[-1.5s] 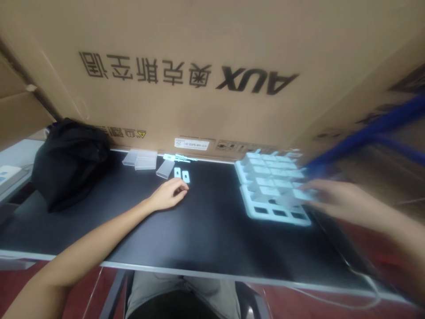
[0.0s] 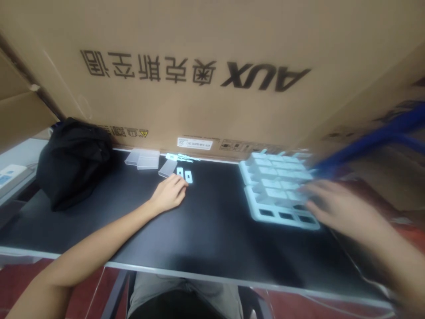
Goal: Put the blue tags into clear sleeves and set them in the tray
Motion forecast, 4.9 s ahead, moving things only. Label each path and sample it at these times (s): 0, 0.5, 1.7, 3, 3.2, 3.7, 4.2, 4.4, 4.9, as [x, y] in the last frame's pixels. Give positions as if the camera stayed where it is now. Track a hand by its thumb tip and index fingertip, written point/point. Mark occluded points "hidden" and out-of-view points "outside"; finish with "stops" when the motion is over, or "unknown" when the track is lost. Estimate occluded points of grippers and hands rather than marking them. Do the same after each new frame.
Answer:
clear plastic sleeve: [168, 167] [170, 166] [187, 191] [183, 192] [183, 193] [184, 197] [187, 200] [188, 203] hidden
blue slotted rectangular tag: [189, 177] [189, 177] [200, 186] [187, 192] [187, 192] [188, 197] [191, 198] [192, 201] [192, 204]
blue plastic stick: hidden hidden hidden [183, 158] [183, 158] [186, 163] [196, 168] [208, 176] [207, 198]
left hand: [183, 188]/[186, 187] [175, 177]/[173, 172] [188, 199]/[193, 182] [183, 207]/[190, 198] [185, 204]/[190, 198] [183, 204]/[189, 198] [186, 205]/[193, 199] [188, 208]/[194, 202] [186, 208]/[192, 202]
right hand: [307, 196]/[301, 192] [194, 185]/[191, 179] [199, 190]/[201, 185] [188, 164]/[186, 162] [188, 163]/[185, 162] [194, 166]/[192, 167] [201, 175]/[198, 174] [206, 180]/[208, 182] [203, 200]/[199, 201]

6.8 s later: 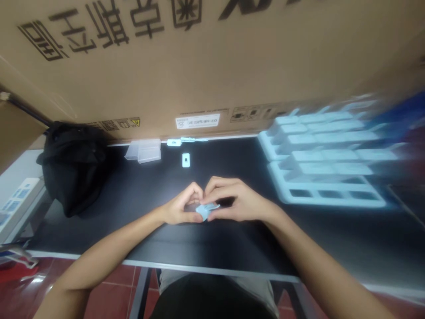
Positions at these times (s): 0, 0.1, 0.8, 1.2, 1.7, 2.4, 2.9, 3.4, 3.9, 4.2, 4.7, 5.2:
clear plastic sleeve: hidden [193, 210] [195, 210] [194, 212] [198, 205] [196, 197] [197, 204] [200, 206] [204, 206] [204, 207] [200, 210] [191, 199]
blue slotted rectangular tag: [203, 212] [204, 214] [204, 211] [204, 215] [209, 205] [204, 192] [204, 199] [208, 203] [213, 201] [211, 203] [207, 206] [199, 196]
blue plastic stick: [212, 207] [212, 208] [211, 204] [210, 209] [219, 206] [209, 189] [211, 194] [212, 195] [214, 193] [212, 196] [209, 196] [201, 187]
left hand: [201, 224]/[198, 202] [200, 229]/[198, 203] [203, 223]/[197, 202] [205, 229]/[204, 201] [208, 220]/[212, 184] [208, 208]/[197, 172] [212, 214]/[205, 185] [215, 221]/[208, 185] [215, 219]/[208, 182] [215, 218]/[208, 186] [207, 212]/[206, 195] [202, 204]/[198, 189]
right hand: [209, 221]/[201, 207] [209, 222]/[201, 209] [208, 216]/[198, 206] [207, 219]/[197, 209] [213, 208]/[203, 200] [197, 198]/[202, 190] [192, 196]/[207, 192] [197, 196]/[203, 193] [198, 196]/[203, 191] [197, 198]/[203, 194] [194, 199]/[202, 203] [201, 194]/[204, 190]

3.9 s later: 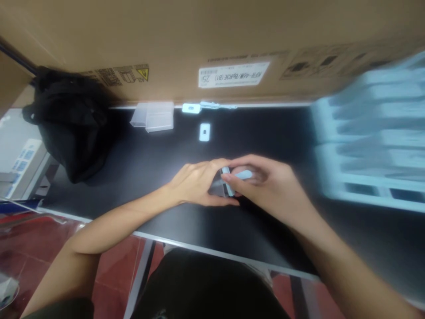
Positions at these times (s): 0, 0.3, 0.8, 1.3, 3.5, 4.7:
clear plastic sleeve: [218, 185] [217, 186] [212, 189] [204, 177] hidden outside
clear plastic sleeve: [159, 119] [159, 119] [159, 119] [159, 119] [159, 119] [198, 139]
blue slotted rectangular tag: [228, 181] [225, 182] [221, 185] [213, 174] outside outside
blue slotted rectangular tag: [205, 132] [205, 132] [205, 132] [205, 132] [205, 132] [248, 149]
blue plastic stick: [242, 175] [238, 179] [235, 179] [223, 166] hidden hidden
left hand: [236, 204]/[231, 160] [235, 204]/[230, 165] [225, 195]/[226, 175] [222, 188]/[218, 168] [216, 157]/[214, 154] [198, 154]/[206, 144]
right hand: [220, 177]/[225, 171] [218, 180]/[224, 174] [215, 182]/[223, 186] [228, 177]/[228, 170] outside [244, 150]/[240, 144]

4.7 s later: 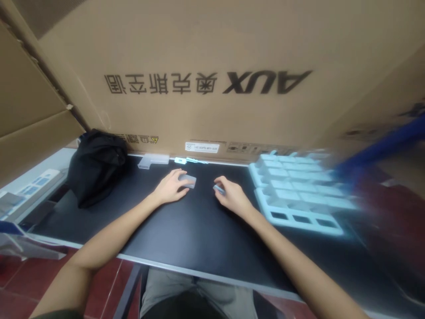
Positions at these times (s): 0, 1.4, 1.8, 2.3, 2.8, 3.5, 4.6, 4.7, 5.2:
clear plastic sleeve: [188, 181] [198, 203] [196, 207] [193, 201] [195, 202] [194, 204] [194, 203] [194, 204] [199, 196]
blue slotted rectangular tag: [218, 189] [205, 200] [200, 205] [200, 200] [200, 202] [200, 203] [197, 202] [197, 203] [205, 194]
blue plastic stick: hidden hidden hidden hidden hidden [191, 164] [213, 192] [208, 194] [214, 194]
left hand: [187, 190]/[193, 184] [204, 215]/[207, 192] [208, 223]/[209, 195] [205, 210]/[205, 196] [206, 212]/[205, 195] [205, 215]/[205, 197] [201, 209]/[202, 195] [201, 208]/[203, 193] [202, 206]/[205, 183]
right hand: [216, 190]/[213, 185] [208, 196]/[209, 194] [203, 203]/[209, 202] [212, 185]/[212, 191] [204, 190]/[205, 190] [199, 168]/[194, 165] [201, 193]/[207, 193] [199, 195]/[203, 194] [203, 199]/[203, 192]

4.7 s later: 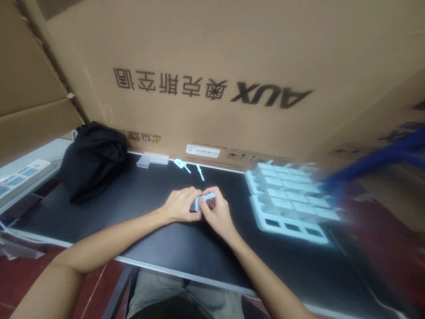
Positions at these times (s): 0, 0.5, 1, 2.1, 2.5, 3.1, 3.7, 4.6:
clear plastic sleeve: [193, 206] [200, 199] [197, 201] [326, 229] [322, 229] stops
clear plastic sleeve: [143, 161] [143, 161] [143, 161] [146, 160] [143, 158] [165, 174] [164, 180] [187, 193]
blue slotted rectangular tag: [197, 205] [207, 197] [208, 200] [339, 229] [333, 228] stops
blue slotted rectangular tag: [180, 163] [180, 163] [180, 163] [180, 163] [180, 163] [180, 163] [183, 162] [192, 191]
blue plastic stick: [209, 197] [214, 198] [216, 203] hidden hidden [346, 223] stops
left hand: [199, 211]/[202, 196] [201, 208]/[207, 185] [200, 208]/[205, 194] [153, 166]/[149, 158] [147, 165]/[140, 152] [168, 178]/[167, 165] [170, 188]/[171, 171] [196, 200]/[197, 190]
right hand: [200, 198]/[204, 197] [204, 202]/[204, 194] [212, 207]/[212, 198] [314, 220]/[351, 219] [306, 220]/[344, 217] [203, 176]/[201, 173] [184, 165]/[182, 164] [192, 191]/[198, 202]

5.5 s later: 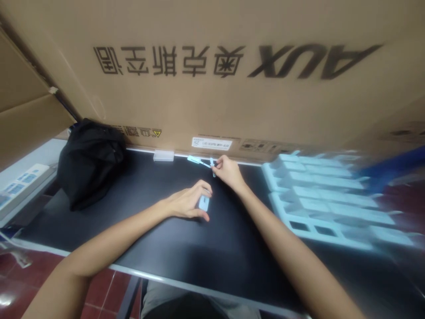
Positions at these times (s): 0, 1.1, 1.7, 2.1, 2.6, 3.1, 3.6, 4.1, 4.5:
clear plastic sleeve: [199, 204] [211, 200] [256, 211] [333, 231] [337, 231] [335, 232] stops
clear plastic sleeve: [164, 156] [164, 156] [164, 156] [164, 156] [166, 156] [173, 159] [175, 164] [183, 176] [192, 181]
blue slotted rectangular tag: [204, 203] [212, 194] [275, 210] [360, 229] [364, 230] [363, 231] stops
blue slotted rectangular tag: [193, 159] [193, 159] [193, 159] [193, 159] [193, 159] [193, 159] [192, 159] [204, 170] [206, 171]
blue plastic stick: [213, 167] [225, 185] [290, 217] [384, 238] hidden hidden hidden hidden hidden
left hand: [209, 222]/[210, 198] [207, 201]/[216, 188] [210, 210]/[211, 198] [205, 195]/[206, 195] [169, 165]/[163, 154] [170, 165]/[167, 158] [181, 171]/[173, 157] [187, 182]/[187, 166] [194, 189]/[196, 170]
right hand: [214, 168]/[216, 164] [219, 190]/[219, 188] [278, 215]/[267, 207] [365, 235]/[355, 223] [361, 236]/[348, 225] [305, 196]/[301, 194] [196, 164]/[195, 161] [209, 175]/[207, 172] [210, 174]/[215, 172]

